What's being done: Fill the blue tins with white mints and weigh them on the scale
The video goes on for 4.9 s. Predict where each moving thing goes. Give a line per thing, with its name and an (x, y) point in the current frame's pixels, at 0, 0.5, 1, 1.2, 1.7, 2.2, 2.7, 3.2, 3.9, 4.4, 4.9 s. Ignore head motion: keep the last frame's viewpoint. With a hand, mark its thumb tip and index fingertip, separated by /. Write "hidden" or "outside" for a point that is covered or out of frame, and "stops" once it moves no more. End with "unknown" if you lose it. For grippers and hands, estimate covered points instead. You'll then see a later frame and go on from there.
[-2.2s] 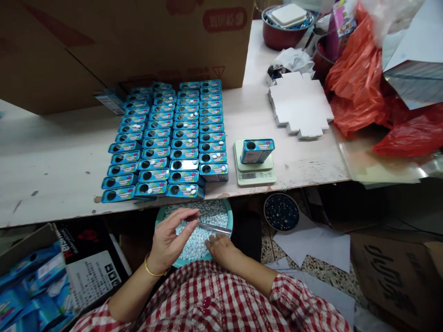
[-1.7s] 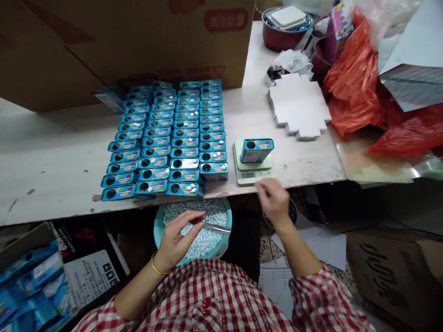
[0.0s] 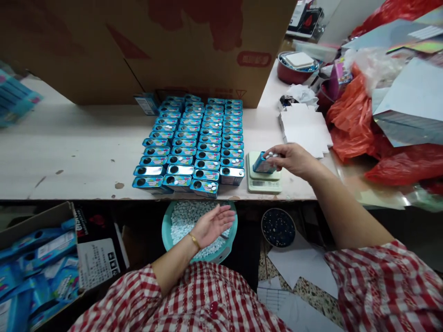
blue mint tin: (264, 162) (264, 162) (264, 162) (264, 162) (264, 162) (264, 162) (264, 162) (264, 162) (257, 121) stops
blue mint tin: (232, 175) (232, 175) (232, 175) (232, 175) (232, 175) (232, 175) (232, 175) (232, 175) (232, 175) (231, 173) (252, 167)
handful of white mints: hidden (237, 211) (242, 202) (243, 197) (241, 202) (240, 201) (230, 217) (230, 221) (216, 218) (219, 220) (224, 226)
left hand: (221, 205)/(229, 207) (240, 195)/(240, 197) (246, 187)/(249, 186) (245, 186)/(250, 186) (244, 191)/(249, 192) (240, 194)/(247, 193) (235, 207)/(243, 207) (235, 208)/(238, 210) (219, 207)/(221, 210) (222, 209)/(225, 213) (228, 214)/(231, 220)
right hand: (262, 163)/(260, 162) (237, 205)/(234, 210) unknown

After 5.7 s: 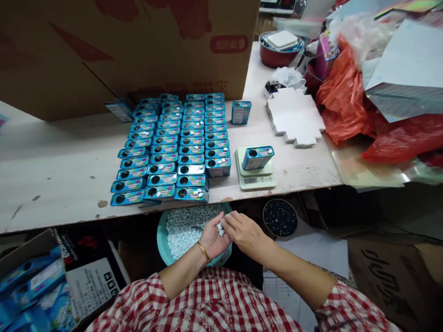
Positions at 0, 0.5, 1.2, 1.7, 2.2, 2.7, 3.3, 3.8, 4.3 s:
blue mint tin: (258, 158) (258, 158) (258, 158) (265, 167) (199, 243) (193, 246) (253, 199) (258, 158) (258, 158)
handful of white mints: (221, 229) (223, 225) (209, 227) (202, 231) (196, 235) (195, 234) (183, 244) (164, 272) (169, 253)
left hand: (224, 214)/(232, 213) (229, 213)/(237, 211) (214, 214)/(214, 222) (204, 224)/(205, 219) (194, 221)/(201, 220) (194, 224)/(196, 224) (184, 232)/(183, 238) (165, 256)/(166, 261) (172, 241)/(171, 243)
right hand: (228, 232)/(221, 223) (230, 225)/(228, 225) (270, 171)/(281, 153) (264, 178)/(267, 167) (212, 242)/(199, 233) (203, 250)/(189, 242) (252, 208)/(260, 195) (260, 181)/(270, 164) (230, 241)/(232, 230)

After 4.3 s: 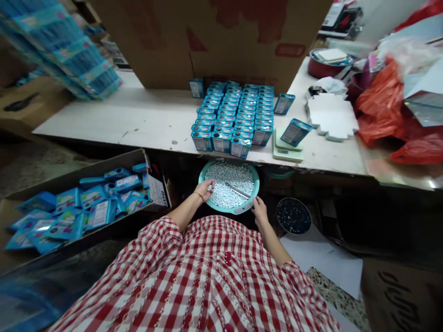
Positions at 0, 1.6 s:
teal basin of white mints: (228, 185) (264, 207)
left hand: (214, 180)/(213, 181) (242, 185)/(243, 181)
right hand: (254, 197)/(255, 194) (274, 243)/(273, 237)

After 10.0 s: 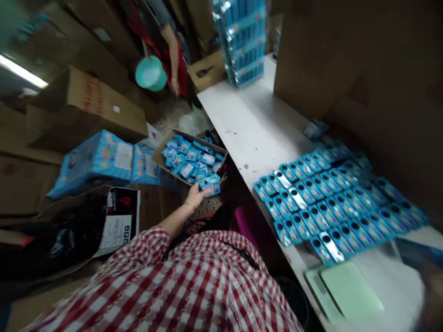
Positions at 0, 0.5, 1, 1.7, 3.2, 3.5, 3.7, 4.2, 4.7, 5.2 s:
blue mint tin: hidden hidden (303, 139) (311, 128) hidden hidden hidden hidden hidden hidden
blue mint tin: (210, 185) (255, 146) (293, 146) (305, 139) hidden hidden hidden hidden hidden hidden
magenta plastic stool: (245, 226) (245, 226) (245, 226) (245, 226) (243, 223) (248, 220) (245, 219) (244, 252) outside outside
left hand: (211, 187)/(207, 181) (249, 146)/(251, 139) (283, 145)/(285, 137) (220, 160)/(222, 154) unknown

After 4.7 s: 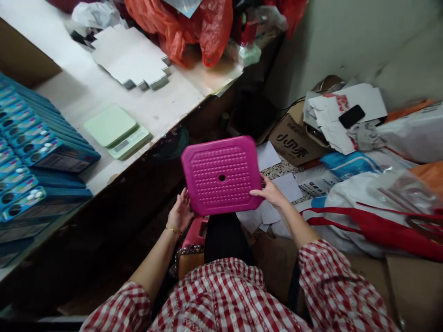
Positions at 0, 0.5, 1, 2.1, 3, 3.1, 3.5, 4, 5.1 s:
pale green digital scale: (118, 132) (118, 132) (118, 132) hidden outside outside outside outside outside
magenta plastic stool: (222, 177) (244, 176) (266, 175) hidden hidden hidden hidden hidden hidden
left hand: (180, 193)/(188, 188) (184, 207)/(184, 205) (151, 207)/(157, 207) outside unknown

